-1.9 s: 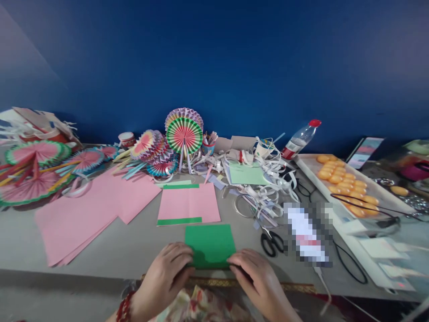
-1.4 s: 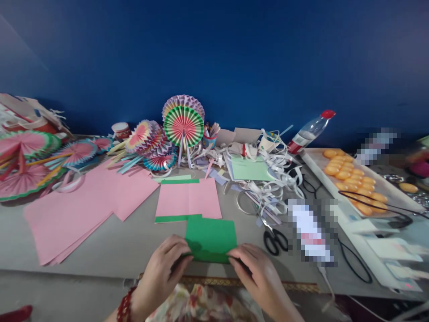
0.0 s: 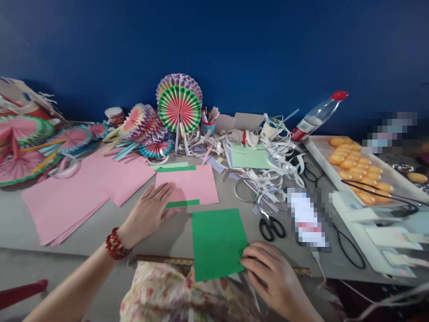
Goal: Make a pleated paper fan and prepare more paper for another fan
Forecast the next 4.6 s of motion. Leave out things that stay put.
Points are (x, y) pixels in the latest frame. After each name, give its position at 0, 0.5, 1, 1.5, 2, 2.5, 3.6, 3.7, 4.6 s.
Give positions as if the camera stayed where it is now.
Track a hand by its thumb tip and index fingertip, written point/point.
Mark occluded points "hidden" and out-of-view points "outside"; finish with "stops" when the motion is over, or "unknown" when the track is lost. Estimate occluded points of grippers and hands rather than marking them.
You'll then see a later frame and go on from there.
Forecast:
dark green paper sheet: (219, 242) (217, 234) (217, 226) (217, 226) (217, 224) (215, 223) (214, 214) stops
pink paper with green border strips: (187, 186) (170, 189) (172, 188) (172, 193) (163, 188) (161, 195) stops
small plain pink paper sheet: (128, 179) (128, 179) (128, 179) (111, 175) (103, 175) stops
left hand: (177, 212)/(179, 192) (161, 217)/(162, 201) (161, 215)/(162, 199) (121, 185)/(120, 171) (147, 199)/(153, 177) (158, 200)/(164, 187) (202, 255)/(210, 240) (214, 289)/(221, 254) (214, 304)/(218, 250)
right hand: (252, 264)/(240, 264) (248, 256)/(237, 256) (245, 249)/(235, 249) (244, 248)/(234, 247) (245, 246)/(234, 245) (241, 246)/(231, 245) (234, 233)/(236, 239) stops

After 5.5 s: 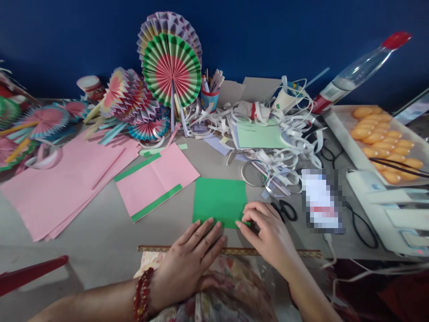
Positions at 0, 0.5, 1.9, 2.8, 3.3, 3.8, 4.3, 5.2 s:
left hand: (222, 287)/(227, 239) (221, 285)/(225, 239) (196, 233)/(200, 216) (193, 224)/(191, 227) (193, 223)/(191, 219) (190, 224)/(193, 212) (190, 224)/(193, 215) (185, 240)/(202, 229)

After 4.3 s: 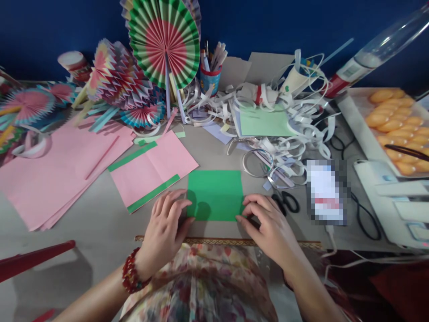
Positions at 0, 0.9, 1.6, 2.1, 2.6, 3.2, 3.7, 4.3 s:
dark green paper sheet: (214, 195) (214, 196) (214, 196) (214, 197) (214, 202) (214, 203) (215, 201) (251, 194)
left hand: (187, 215)/(190, 206) (183, 231)/(200, 220) (188, 238)/(199, 221) (178, 235)/(188, 221) (173, 233)/(186, 222) (183, 220)/(194, 217) (186, 219)/(196, 217) (231, 251)/(227, 209)
right hand: (242, 214)/(247, 220) (247, 217)/(238, 217) (234, 236)/(225, 219) (250, 237)/(238, 221) (245, 233)/(238, 221) (244, 231)/(234, 230) (244, 228)/(234, 227) (226, 231)/(224, 229)

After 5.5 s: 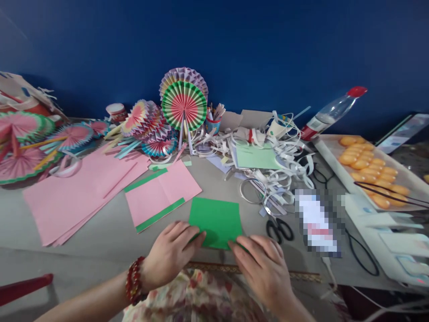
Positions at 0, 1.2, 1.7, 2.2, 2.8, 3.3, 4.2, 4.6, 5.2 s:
left hand: (199, 240)/(204, 235) (197, 222)/(197, 228) (196, 224)/(196, 229) (194, 226)/(198, 231) (193, 225)/(198, 231) (193, 225)/(197, 231) (192, 226)/(196, 231) (193, 229)/(212, 230) (184, 234)/(203, 234)
right hand: (236, 248)/(230, 244) (237, 233)/(236, 237) (236, 234)/(236, 237) (237, 234)/(237, 237) (239, 236)/(239, 240) (240, 238)/(239, 242) (240, 237)/(241, 239) (243, 237)/(230, 236) (241, 243)/(222, 241)

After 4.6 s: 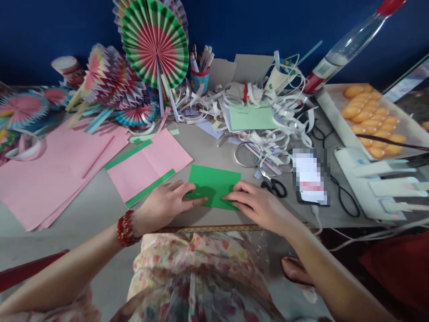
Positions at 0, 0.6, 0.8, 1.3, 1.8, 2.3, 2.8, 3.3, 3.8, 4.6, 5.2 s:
dark green paper sheet: (214, 186) (214, 186) (214, 187) (214, 185) (214, 188) (214, 185) (215, 187) (203, 185) (207, 182) (215, 187) (215, 185)
left hand: (187, 199)/(206, 197) (179, 204)/(198, 202) (171, 207)/(187, 203) (203, 249)/(214, 205) (202, 245)/(212, 206) (212, 255)/(219, 208) (181, 240)/(188, 207) (208, 220)/(211, 198) (194, 194)/(206, 177) (195, 196)/(195, 199) (196, 188)/(193, 192)
right hand: (238, 200)/(225, 201) (236, 206)/(217, 206) (237, 205)/(217, 206) (241, 203)/(220, 206) (261, 215)/(240, 211) (224, 226)/(218, 203) (232, 212)/(225, 202) (225, 216)/(216, 210) (226, 206)/(215, 200) (227, 201)/(223, 200) (226, 193)/(227, 196)

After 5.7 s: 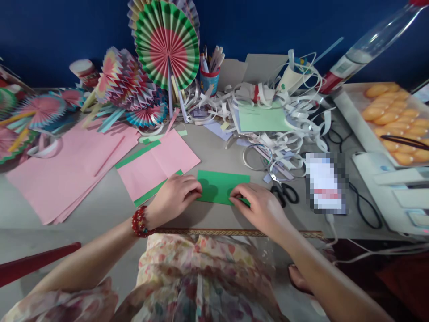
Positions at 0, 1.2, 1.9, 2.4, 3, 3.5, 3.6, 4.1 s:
left hand: (202, 192)/(200, 195) (202, 192)/(201, 195) (203, 191)/(203, 192) (202, 191)/(203, 192) (201, 192)/(202, 192) (198, 197)/(220, 201) (199, 199)/(220, 205) (177, 204)/(199, 202)
right hand: (234, 196)/(234, 200) (243, 200)/(243, 202) (244, 203)/(243, 202) (243, 202)/(243, 202) (245, 202)/(240, 202) (245, 205)/(227, 206) stops

